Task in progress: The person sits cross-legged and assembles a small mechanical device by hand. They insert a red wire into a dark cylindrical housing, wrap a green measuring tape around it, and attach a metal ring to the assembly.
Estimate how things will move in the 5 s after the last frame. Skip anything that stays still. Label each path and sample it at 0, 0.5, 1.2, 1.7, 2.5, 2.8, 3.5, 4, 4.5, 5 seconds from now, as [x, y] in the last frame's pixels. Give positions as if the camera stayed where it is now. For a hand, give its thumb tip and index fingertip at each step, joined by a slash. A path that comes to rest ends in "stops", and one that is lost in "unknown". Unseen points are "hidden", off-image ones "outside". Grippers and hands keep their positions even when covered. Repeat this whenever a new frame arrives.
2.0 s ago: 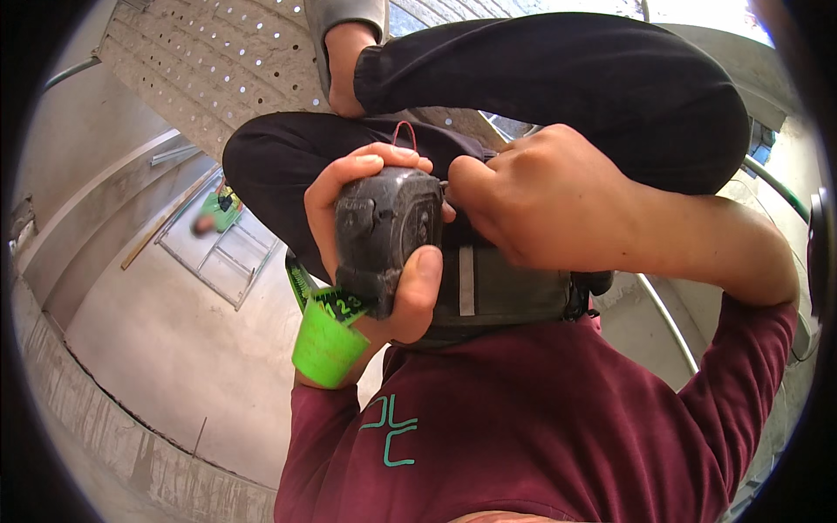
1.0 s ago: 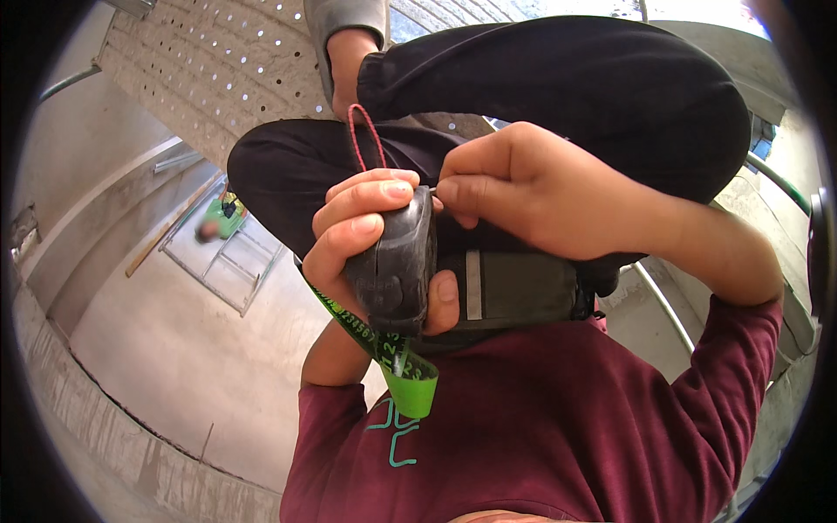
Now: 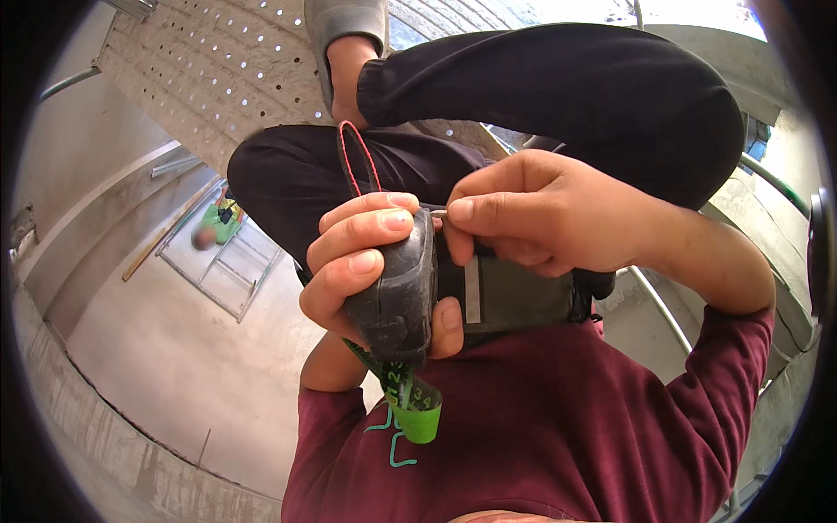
black tape measure with green blade: [396, 285] [421, 254] [397, 196] [389, 271] [402, 184] [399, 189] [409, 215] [431, 181] [400, 173] [427, 162]
small metal screwdriver bit: [441, 212] [485, 171] [460, 192] [441, 208] [453, 173] [456, 164] [469, 199] hidden hidden hidden
left hand: [464, 304]/[359, 263] [483, 269]/[393, 189] [420, 198]/[398, 130] [446, 285]/[361, 250] [418, 187]/[413, 128] [418, 195]/[396, 125] [492, 324]/[390, 145] [443, 260]/[434, 119] [261, 251]/[393, 107] [297, 177]/[425, 112]
right hand: [456, 212]/[467, 269] [505, 199]/[515, 196] [489, 186]/[502, 172] [451, 209]/[459, 253] [505, 188]/[512, 174] [485, 178]/[499, 167] [425, 260]/[447, 158] [416, 192]/[428, 174] [423, 196]/[439, 151] [432, 231]/[447, 113]

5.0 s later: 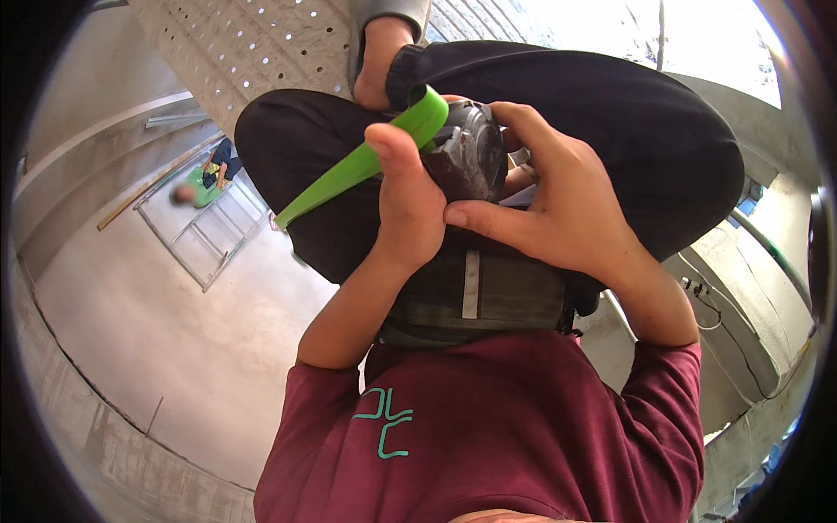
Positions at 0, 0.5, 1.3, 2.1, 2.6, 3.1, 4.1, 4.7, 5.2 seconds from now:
black tape measure with green blade: [464, 150] [469, 146] [396, 146] [427, 168] [425, 143] [410, 151] [437, 177] [202, 255] [89, 336]
small metal screwdriver bit: hidden hidden [453, 217] hidden hidden hidden hidden [340, 351] [182, 403]
left hand: [336, 133]/[467, 104] [344, 110]/[475, 106] [426, 159]/[384, 69] [469, 186]/[413, 92] [455, 154]/[436, 93] [454, 168]/[399, 87] [480, 207]/[429, 122] [259, 273]/[234, 258] [105, 333]/[100, 329]
right hand: [455, 218]/[488, 110] [462, 203]/[497, 124] [480, 230]/[487, 221] [489, 265]/[506, 262] [491, 230]/[504, 219] [484, 247]/[501, 237] [521, 258]/[500, 236] [348, 366]/[368, 343] [203, 404]/[170, 414]

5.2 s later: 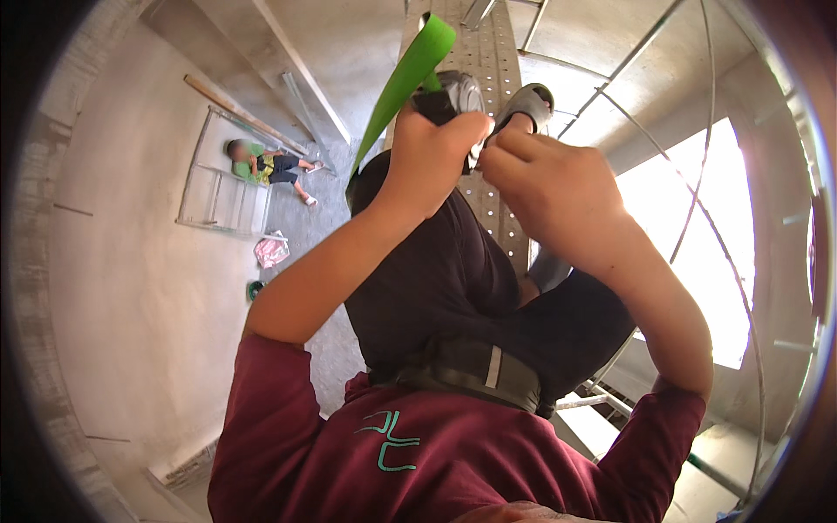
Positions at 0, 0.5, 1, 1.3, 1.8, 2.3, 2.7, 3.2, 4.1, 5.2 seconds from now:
black tape measure with green blade: [452, 107] [377, 32] [443, 84] [451, 104] [445, 132] [452, 141] [456, 146] [456, 153] [450, 158] [458, 152]
small metal screwdriver bit: [483, 174] [431, 93] hidden hidden hidden hidden hidden hidden [469, 164] hidden
left hand: [482, 127]/[475, 122] [427, 45]/[403, 65] [451, 54]/[446, 69] [468, 104]/[468, 102] [457, 132]/[458, 126] [468, 144]/[452, 133] [469, 144]/[462, 147] [470, 155]/[460, 150] [461, 155]/[460, 158] [414, 140]/[463, 137]
right hand: [506, 185]/[498, 168] [439, 100]/[454, 102] [462, 80]/[491, 101] [480, 134]/[481, 118] [461, 155]/[468, 153] [474, 165]/[478, 165] [477, 163]/[483, 167] [473, 171]/[477, 170] [469, 167]/[472, 160] [458, 175]/[475, 135]

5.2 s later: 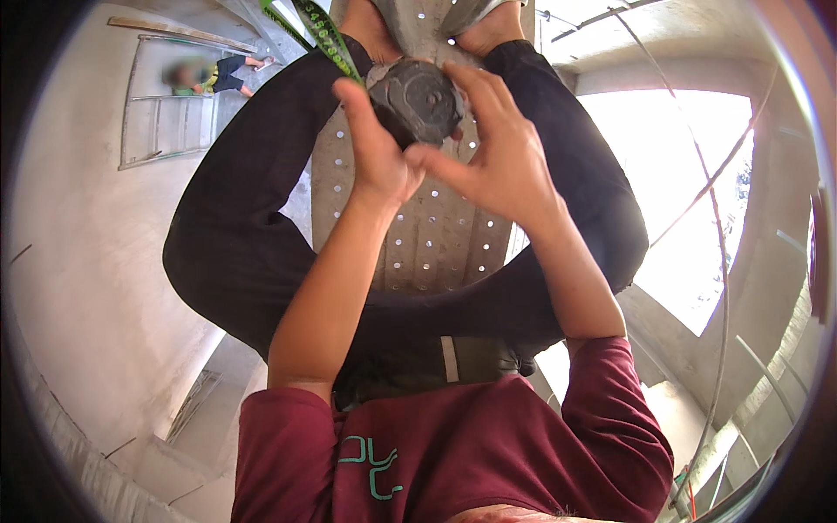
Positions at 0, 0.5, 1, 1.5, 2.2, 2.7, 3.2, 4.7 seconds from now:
black tape measure with green blade: [416, 103] [408, 134] [406, 132] [384, 132] [397, 151] [401, 153] [399, 155] [480, 202]
left hand: [329, 83]/[428, 68] [308, 119]/[406, 82] [296, 124]/[402, 83] [289, 132]/[397, 73] [379, 160]/[411, 78] [393, 162]/[411, 80] [425, 176]/[416, 93] [498, 224]/[496, 157]
right hand: [415, 153]/[454, 68] [403, 184]/[438, 91] [398, 180]/[432, 93] [492, 130]/[485, 107] [494, 174]/[498, 168] [491, 177]/[500, 176] [484, 158]/[485, 190] [511, 197]/[509, 204]

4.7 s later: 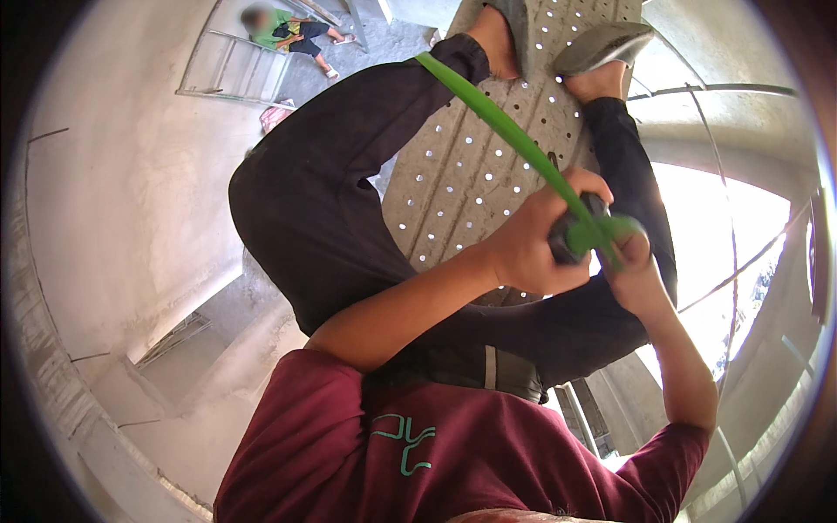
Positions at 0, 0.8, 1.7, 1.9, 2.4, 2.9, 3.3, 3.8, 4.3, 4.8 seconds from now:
black tape measure with green blade: [577, 229] [543, 195] [545, 216] [552, 190] [572, 227] [555, 207] [543, 186] [546, 184] [575, 219] [578, 206]
small metal screwdriver bit: hidden [576, 217] [562, 243] [573, 221] [576, 221] [580, 221] [584, 221] [589, 214] [598, 231] hidden
left hand: [584, 252]/[602, 195] [556, 205]/[573, 157] [563, 203]/[566, 206] [569, 202]/[572, 176] [578, 249]/[592, 196] [566, 197]/[575, 191] [531, 172]/[568, 143] [533, 175]/[568, 135] [584, 245]/[600, 189] [585, 241]/[593, 198]
right hand: [592, 233]/[587, 239] [590, 235]/[581, 230] [588, 258]/[593, 257] [584, 235]/[584, 237] [589, 240]/[586, 243] [588, 251]/[594, 248] [598, 241]/[606, 243] [598, 234]/[610, 236] [606, 234]/[600, 252] [599, 248]/[602, 259]

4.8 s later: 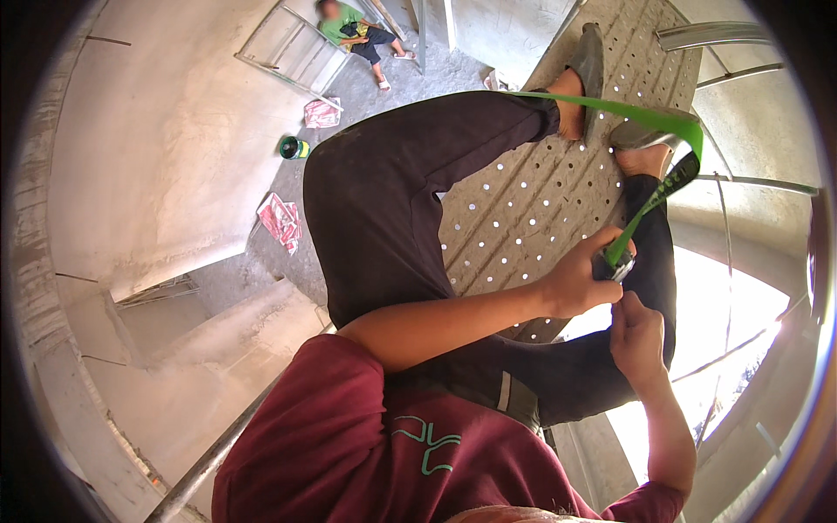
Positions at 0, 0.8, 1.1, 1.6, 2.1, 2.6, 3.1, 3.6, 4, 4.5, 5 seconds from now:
black tape measure with green blade: [613, 263] [615, 264] [611, 273] [598, 276] [617, 294] [611, 265] [610, 265] [612, 289] [613, 310] [582, 284] [609, 271]
small metal screwdriver bit: hidden hidden hidden [590, 311] [598, 306] [607, 300] hidden hidden hidden hidden hidden
left hand: [613, 293]/[626, 258] [615, 292]/[628, 254] [612, 299]/[628, 263] [607, 295]/[607, 281] [614, 316]/[636, 271] [614, 289]/[619, 271] [613, 286]/[615, 262] [612, 309]/[633, 270] [610, 320]/[640, 287] [604, 284]/[602, 283] [608, 297]/[627, 262]
right hand: [618, 304]/[619, 314] [622, 293]/[613, 305] [614, 303]/[610, 315] [600, 328]/[601, 326] [623, 303]/[616, 311] [614, 316]/[615, 317] [611, 305]/[606, 299] [622, 307]/[618, 317] [623, 317]/[624, 330] [594, 324]/[593, 317] [613, 299]/[610, 306]

